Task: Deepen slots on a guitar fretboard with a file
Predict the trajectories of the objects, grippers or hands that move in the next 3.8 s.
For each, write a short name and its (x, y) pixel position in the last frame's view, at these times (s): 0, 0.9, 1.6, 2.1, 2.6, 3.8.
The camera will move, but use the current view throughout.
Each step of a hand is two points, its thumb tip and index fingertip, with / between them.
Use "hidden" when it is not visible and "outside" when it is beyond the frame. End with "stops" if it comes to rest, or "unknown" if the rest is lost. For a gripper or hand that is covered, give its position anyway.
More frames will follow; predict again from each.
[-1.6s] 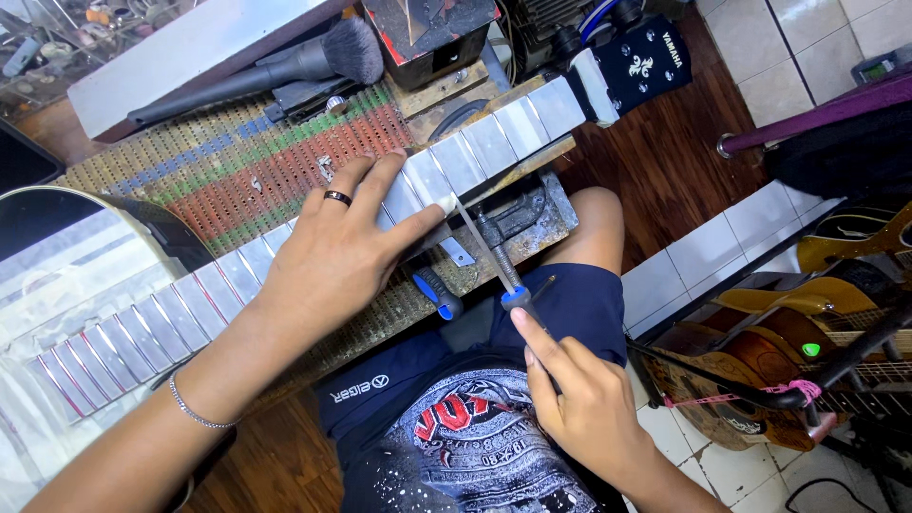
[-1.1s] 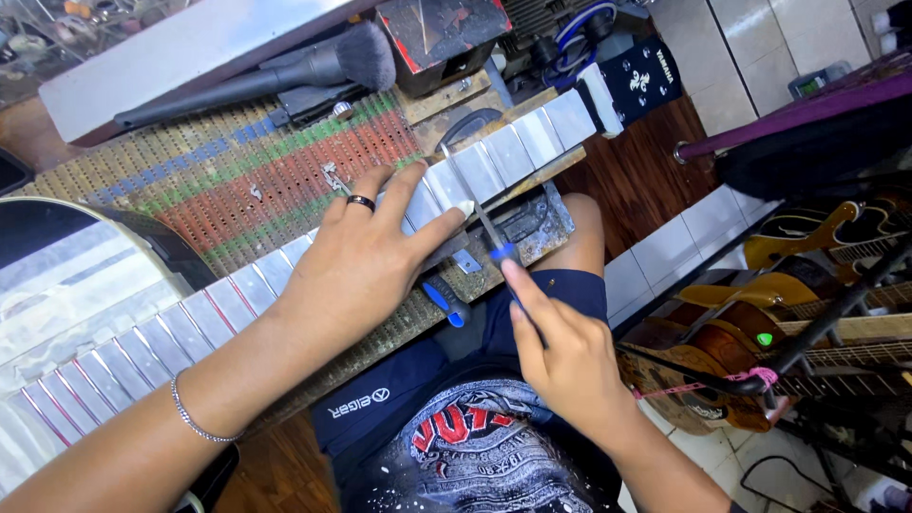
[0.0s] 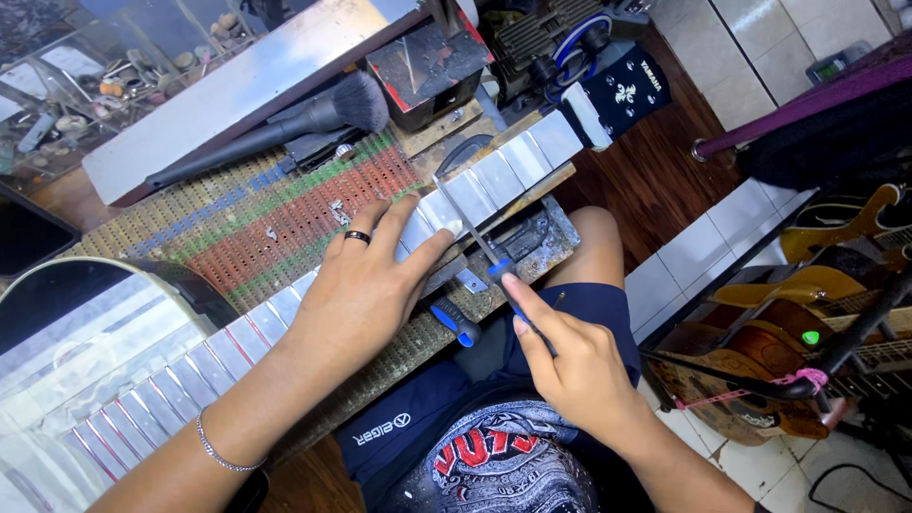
file with blue and black handle: (500, 269) (519, 287) (528, 306) (533, 374) (405, 340) (362, 345)
left hand: (433, 269)/(446, 233) (433, 265)/(433, 217) (433, 264)/(433, 219) (437, 265)/(429, 212) (449, 201)/(446, 147) (474, 162)/(472, 163)
right hand: (531, 333)/(517, 286) (545, 344)/(545, 292) (549, 352)/(534, 306) (558, 427)/(548, 380) (434, 381)/(416, 346) (396, 378)/(388, 338)

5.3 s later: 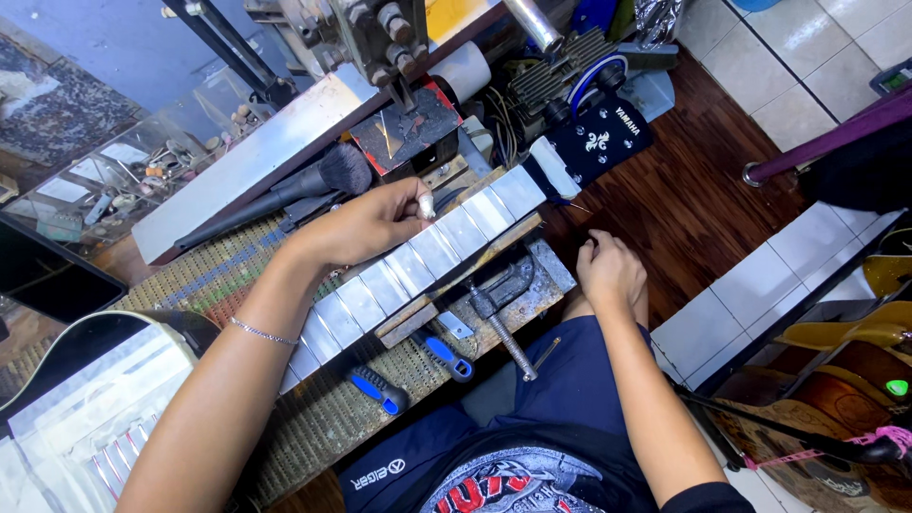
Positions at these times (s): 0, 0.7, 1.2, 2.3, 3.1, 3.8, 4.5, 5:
narrow strip of masking tape: hidden hidden (446, 241) (425, 224) (452, 207) (478, 190) (448, 228) (448, 228)
left hand: (430, 228)/(434, 218) (428, 221)/(440, 212) (427, 229)/(440, 205) (409, 210)/(413, 196) (477, 299)/(483, 278) (465, 226)/(460, 205) (422, 197)/(424, 184) (417, 225)/(427, 211)

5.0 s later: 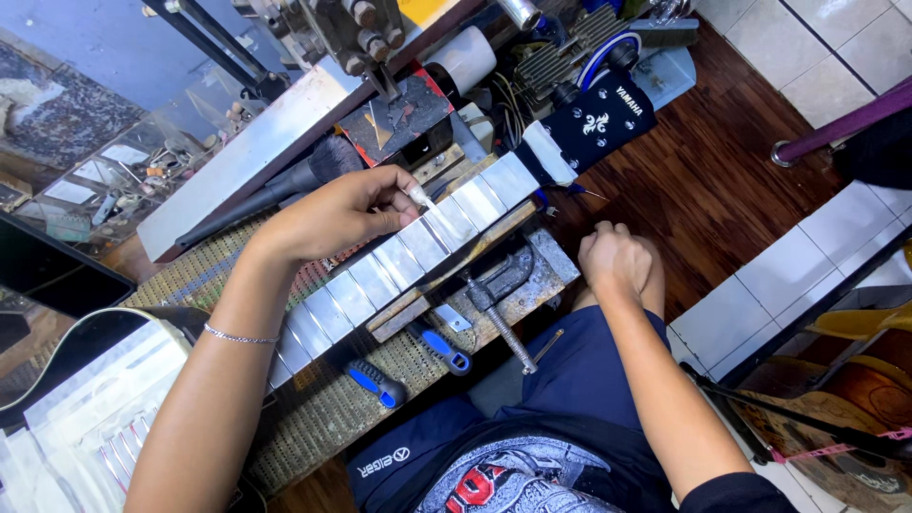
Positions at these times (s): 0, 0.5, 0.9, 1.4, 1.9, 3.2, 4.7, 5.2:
large black dusting brush: (271, 194) (271, 194) (271, 194) (271, 194) (271, 194) (271, 194) (285, 206) (293, 240)
wide strip of masking tape: (422, 245) (422, 245) (422, 245) (421, 245) (442, 280) hidden hidden hidden
left hand: (410, 218)/(421, 204) (399, 215)/(395, 199) (404, 218)/(394, 182) (404, 217)/(401, 199) (433, 317)/(444, 316) (455, 401)/(459, 403) (448, 417)/(471, 409) (439, 414)/(456, 394)
right hand: (594, 239)/(598, 235) (595, 239)/(599, 236) (596, 241)/(600, 237) (596, 240)/(599, 237) (596, 239)/(599, 238) (337, 205)/(310, 178) (302, 266)/(295, 231) (259, 276)/(237, 232)

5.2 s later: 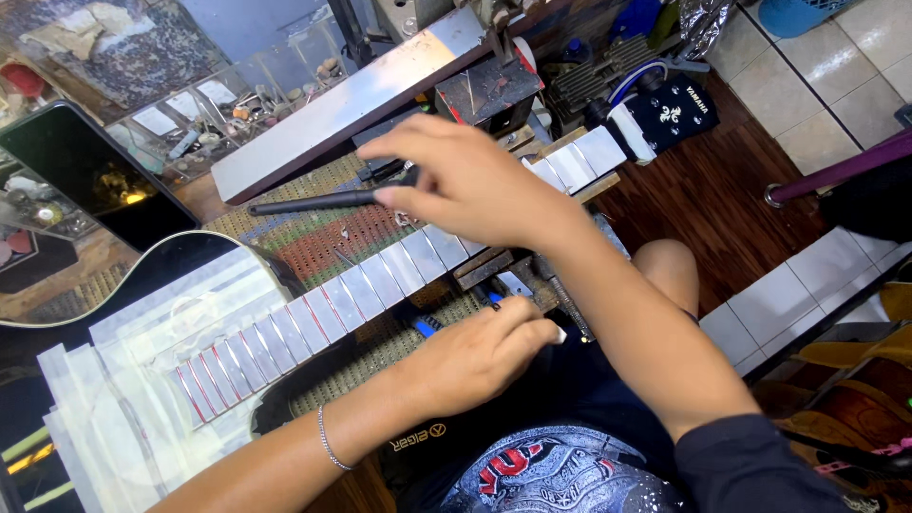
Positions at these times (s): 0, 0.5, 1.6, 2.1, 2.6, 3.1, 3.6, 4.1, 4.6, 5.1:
wide strip of masking tape: hidden (502, 293) (521, 198) stops
left hand: (537, 349)/(552, 332) (524, 308)/(491, 265) (510, 165)/(513, 138) (518, 159)/(511, 140) (517, 162)/(511, 141) (517, 162)/(509, 142) (515, 162)/(506, 135) (516, 161)/(503, 128) (515, 162)/(500, 132) (514, 166)/(500, 143)
right hand: (394, 194)/(373, 154) (514, 306)/(509, 310) (533, 217)/(520, 243) (540, 219)/(519, 242) (541, 219)/(520, 242) stops

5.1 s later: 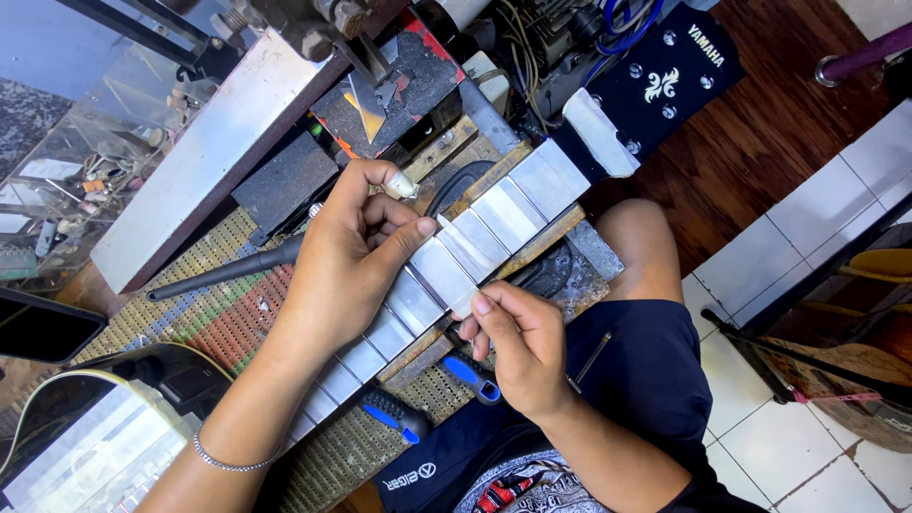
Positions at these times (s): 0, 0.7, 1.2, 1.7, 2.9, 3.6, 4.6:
wide strip of masking tape: (445, 275) (444, 273) (449, 276) (452, 274) (411, 307) stops
narrow strip of masking tape: (462, 239) (462, 239) (462, 239) (462, 239) (459, 259) (425, 288) (428, 289)
left hand: (432, 223)/(405, 196) (432, 226)/(416, 207) (446, 266)/(420, 220) (447, 274)/(408, 206) (437, 234)/(429, 205) (404, 253)/(396, 230) (408, 258)/(401, 229)
right hand: (480, 297)/(465, 329) (478, 297)/(465, 330) (479, 292)/(463, 319) (485, 296)/(467, 311) (492, 308)/(479, 301) (451, 334)/(441, 332) (451, 324)/(472, 326)

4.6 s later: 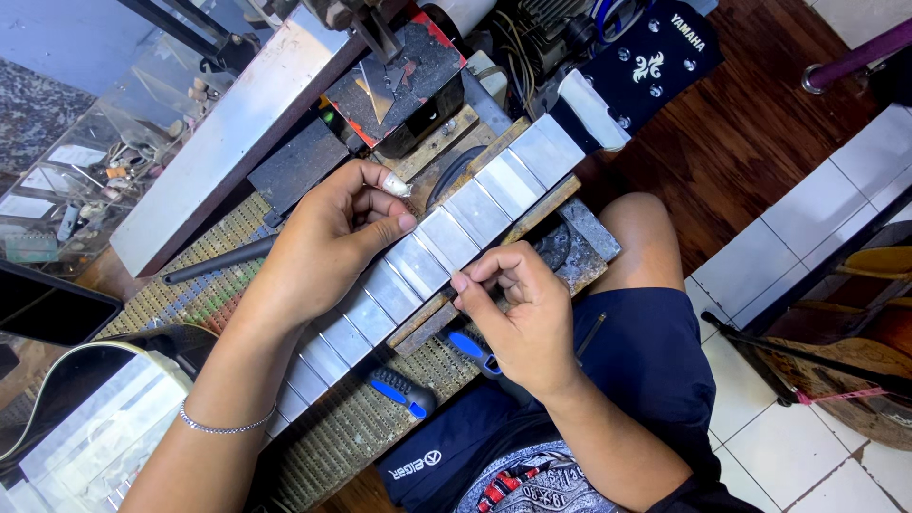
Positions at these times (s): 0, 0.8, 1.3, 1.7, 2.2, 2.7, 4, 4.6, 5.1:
left hand: (416, 221)/(409, 195) (414, 218)/(408, 205) (411, 219)/(412, 212) (419, 220)/(421, 208) (414, 211)/(418, 206) (407, 205)/(417, 200) stops
right hand: (456, 281)/(476, 281) (459, 279)/(479, 281) (460, 281)/(476, 282) (462, 281)/(473, 281) (477, 286)/(484, 273) (435, 240)/(407, 180) (438, 250)/(407, 182) (454, 265)/(403, 181) (459, 269)/(404, 182)

